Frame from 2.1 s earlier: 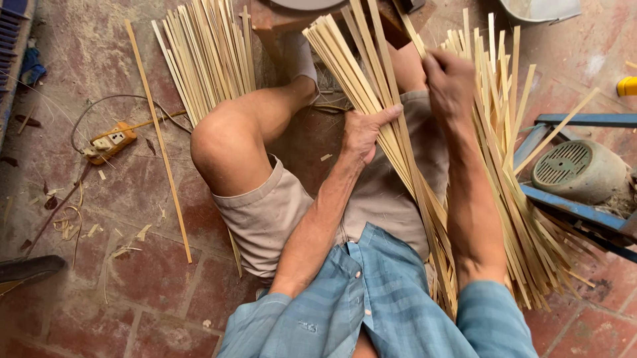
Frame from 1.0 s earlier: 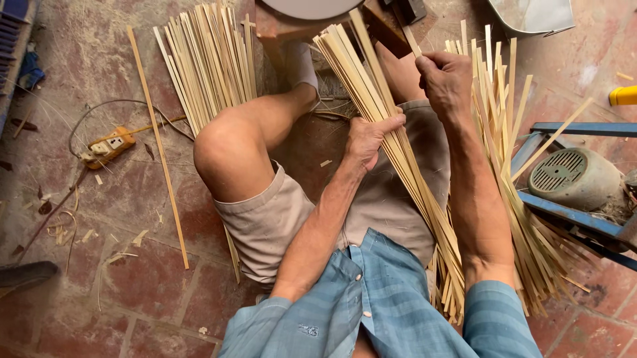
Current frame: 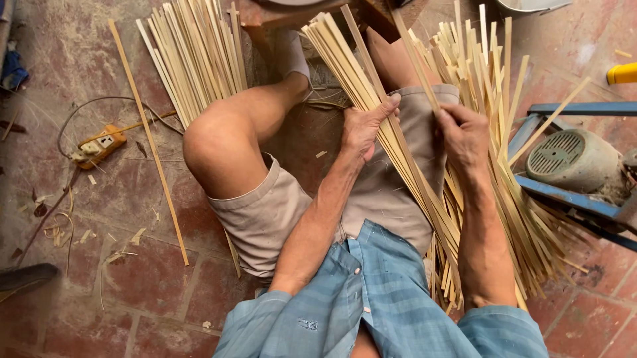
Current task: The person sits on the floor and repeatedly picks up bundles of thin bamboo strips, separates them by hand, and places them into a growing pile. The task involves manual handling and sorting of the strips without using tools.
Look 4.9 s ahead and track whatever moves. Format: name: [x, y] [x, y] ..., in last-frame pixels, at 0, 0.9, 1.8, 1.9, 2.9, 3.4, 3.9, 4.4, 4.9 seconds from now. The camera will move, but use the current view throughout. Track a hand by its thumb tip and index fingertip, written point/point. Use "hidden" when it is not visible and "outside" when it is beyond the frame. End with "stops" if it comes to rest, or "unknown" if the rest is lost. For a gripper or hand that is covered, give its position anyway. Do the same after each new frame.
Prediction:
thin bamboo strip: [446, 129] [497, 163] hidden hidden hidden hidden hidden hidden hidden
thin bamboo strip: hidden hidden hidden hidden [444, 106] [482, 150] hidden hidden hidden
thin bamboo strip: hidden hidden hidden hidden hidden hidden [447, 147] [455, 121] [486, 164]
left hand: [395, 103]/[392, 104] [393, 100]/[388, 95] [394, 104]/[392, 99] [395, 104]/[391, 99] [383, 94]/[378, 88] [386, 96]/[377, 93] [385, 96]/[381, 96] [387, 100]/[382, 93] [390, 99]/[385, 94]
right hand: [439, 113]/[434, 110] [457, 122]/[465, 115] [404, 23]/[401, 31] [408, 26]/[405, 37] [422, 63]/[418, 60] [445, 85]/[442, 96] [428, 118]/[425, 120] [412, 34]/[406, 35] [470, 114]/[470, 113]

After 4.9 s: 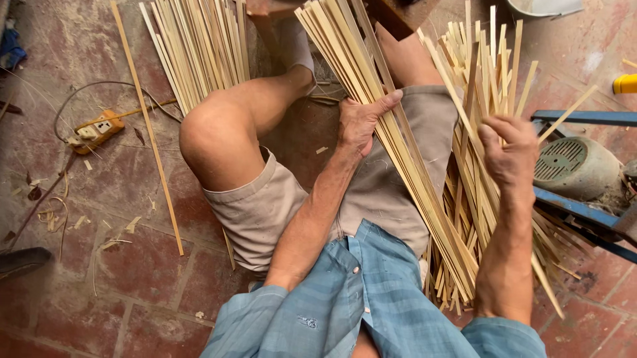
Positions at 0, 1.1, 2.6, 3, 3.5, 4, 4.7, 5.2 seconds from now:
thin bamboo strip: hidden hidden [481, 170] [454, 122] [487, 159] [464, 149] [449, 106] [419, 133]
right hand: [476, 118]/[476, 116] [435, 54]/[429, 66] [459, 112]/[458, 106] [423, 41]/[417, 35] [475, 121]/[478, 113] [450, 113]/[446, 114] [430, 45]/[424, 60] [424, 127]/[423, 122]

